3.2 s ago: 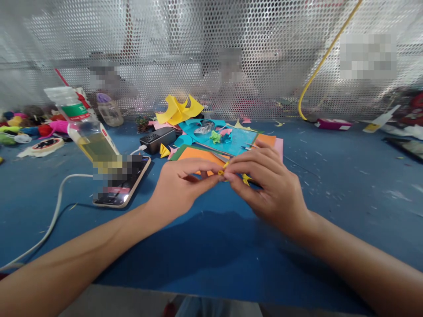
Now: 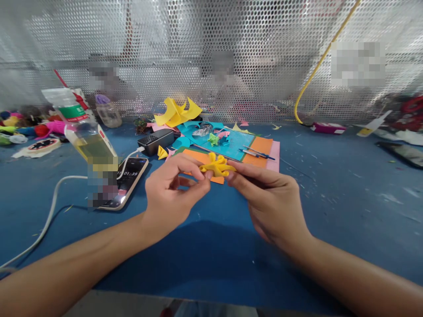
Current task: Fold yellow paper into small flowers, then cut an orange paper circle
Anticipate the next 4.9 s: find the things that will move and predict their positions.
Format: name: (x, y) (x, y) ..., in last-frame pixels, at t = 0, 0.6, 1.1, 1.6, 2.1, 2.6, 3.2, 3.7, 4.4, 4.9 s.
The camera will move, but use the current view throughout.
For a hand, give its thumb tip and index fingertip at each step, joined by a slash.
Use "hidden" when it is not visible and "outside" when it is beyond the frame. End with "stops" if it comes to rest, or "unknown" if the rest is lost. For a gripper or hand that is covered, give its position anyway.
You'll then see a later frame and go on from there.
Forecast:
yellow folded paper flower: (217, 166) (213, 168) (218, 168) (222, 166) (216, 179) (216, 187) (219, 194) (220, 193) (219, 194) (220, 190)
left hand: (208, 176)/(203, 181) (206, 177)/(204, 181) (209, 176)/(209, 173) (214, 183)/(217, 176) (211, 174)/(213, 174) (213, 181)/(213, 182) (217, 182)/(219, 185) (216, 182)/(221, 185) (216, 182)/(220, 185) (219, 181)/(221, 182)
right hand: (226, 174)/(230, 162) (218, 182)/(222, 173) (221, 181)/(227, 172) (220, 181)/(230, 177) (222, 176)/(220, 167) (220, 182)/(222, 187) (222, 180)/(224, 192) (221, 182)/(220, 190) (221, 183)/(221, 189) (224, 179)/(222, 183)

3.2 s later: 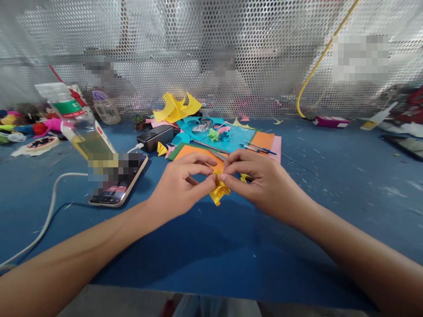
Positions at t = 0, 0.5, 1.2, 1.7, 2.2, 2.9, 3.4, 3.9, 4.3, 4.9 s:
yellow folded paper flower: (219, 189) (220, 188) (219, 189) (219, 186) (219, 188) (219, 187) (219, 165) (221, 163) (222, 170) (223, 176)
left hand: (217, 177)/(219, 181) (215, 178)/(221, 180) (216, 177)/(219, 180) (218, 176)/(221, 177) (220, 183)/(213, 183) (218, 180)/(212, 181) (217, 172)/(216, 169) (214, 170)/(215, 161) (216, 176)/(219, 164) (217, 167)/(223, 163)
right hand: (222, 175)/(224, 187) (221, 177)/(220, 185) (220, 178)/(221, 184) (224, 174)/(221, 178) (222, 179)/(220, 186) (224, 177)/(224, 184) (220, 175)/(220, 160) (230, 165)/(218, 164) (230, 167)/(219, 166) (229, 171)/(219, 172)

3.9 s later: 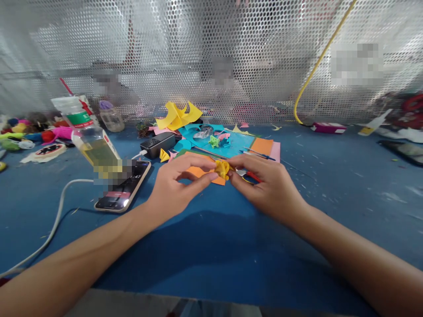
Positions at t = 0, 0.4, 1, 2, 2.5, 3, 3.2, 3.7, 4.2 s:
yellow folded paper flower: (222, 169) (223, 176) (224, 182) (220, 179) (218, 177) (218, 175) (218, 176) (217, 183) (219, 189)
left hand: (216, 176)/(216, 168) (217, 182)/(220, 171) (218, 173)/(224, 170) (216, 181)/(214, 179) (214, 179)/(214, 182) (212, 176)/(215, 175) (212, 177)/(215, 175) (213, 184)/(219, 173) (220, 188)/(217, 184)
right hand: (231, 172)/(220, 170) (231, 174)/(220, 173) (230, 177)/(220, 178) (229, 178)/(219, 169) (221, 184)/(218, 184) (232, 180)/(220, 188) (234, 186)/(222, 192) (222, 180)/(220, 180) (223, 184)/(223, 189)

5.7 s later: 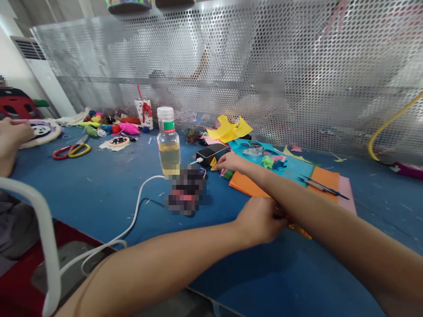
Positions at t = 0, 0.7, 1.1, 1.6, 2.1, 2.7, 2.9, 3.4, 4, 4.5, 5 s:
yellow folded paper flower: (299, 230) (285, 193) (302, 198) (308, 194) (316, 190) (324, 179) (318, 184) (318, 196) (320, 200) (325, 200) (323, 200)
small folded yellow paper petal: (214, 163) (316, 196) (350, 211) (349, 210) (388, 243) (405, 243) (403, 228) (373, 210) (375, 220) (380, 220) (371, 215)
left hand: (287, 222)/(296, 222) (279, 201)/(278, 196) (292, 200)/(284, 197) (301, 195)/(290, 193) (306, 195)/(295, 195) (308, 187)/(295, 189) (308, 190)/(295, 190) (317, 199)/(298, 195) (316, 204)/(309, 197) (324, 207)/(311, 199) (328, 211)/(312, 199)
right hand: (214, 167)/(214, 166) (287, 196)/(279, 185) (305, 203)/(309, 205) (309, 201)/(306, 203) (311, 231)/(319, 234) (318, 224)/(328, 229) (323, 214)/(336, 216) (323, 202)/(317, 195) (319, 207)/(321, 209) (322, 207)/(326, 209) (319, 205)/(325, 208)

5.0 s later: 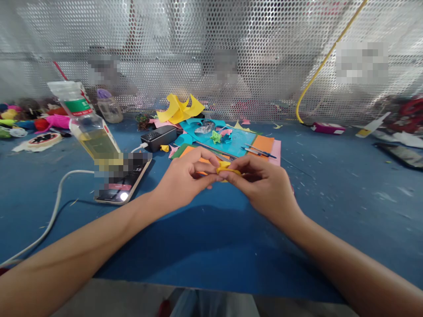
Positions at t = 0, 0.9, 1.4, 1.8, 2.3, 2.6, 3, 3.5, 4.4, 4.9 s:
yellow folded paper flower: (223, 166) (221, 189) (220, 188) (219, 171) (226, 171) (227, 172) (226, 171) (226, 171) (218, 183) (218, 187)
left hand: (224, 176)/(215, 168) (218, 190)/(217, 178) (216, 192)/(219, 179) (219, 175)/(217, 162) (225, 178)/(222, 173) (224, 178)/(222, 175) (225, 178)/(222, 173) (226, 179)/(223, 172) (215, 183)/(221, 179) (215, 185)/(219, 178)
right hand: (221, 172)/(227, 174) (220, 182)/(213, 185) unknown

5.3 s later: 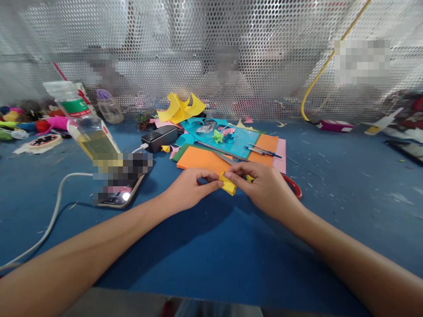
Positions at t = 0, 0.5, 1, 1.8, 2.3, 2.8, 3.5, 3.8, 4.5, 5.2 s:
yellow folded paper flower: (227, 183) (228, 186) (227, 182) (225, 185) (223, 184) (217, 188) (226, 177) (224, 175) (228, 168) (227, 166)
left hand: (224, 183)/(223, 186) (223, 182)/(219, 195) (222, 177)/(226, 184) (225, 183)/(219, 189) (227, 185)/(218, 190) (222, 193)/(212, 193) (222, 178)/(227, 183) (222, 180)/(224, 184) (223, 176)/(224, 173) (225, 177)/(227, 173)
right hand: (228, 174)/(227, 180) (227, 176)/(230, 182) (226, 176)/(224, 179) (227, 180)/(225, 185) (226, 181)/(224, 183) (223, 186)/(222, 192) (231, 176)/(229, 179) (231, 176)/(228, 179) (253, 182)/(247, 177) (238, 181)/(238, 182)

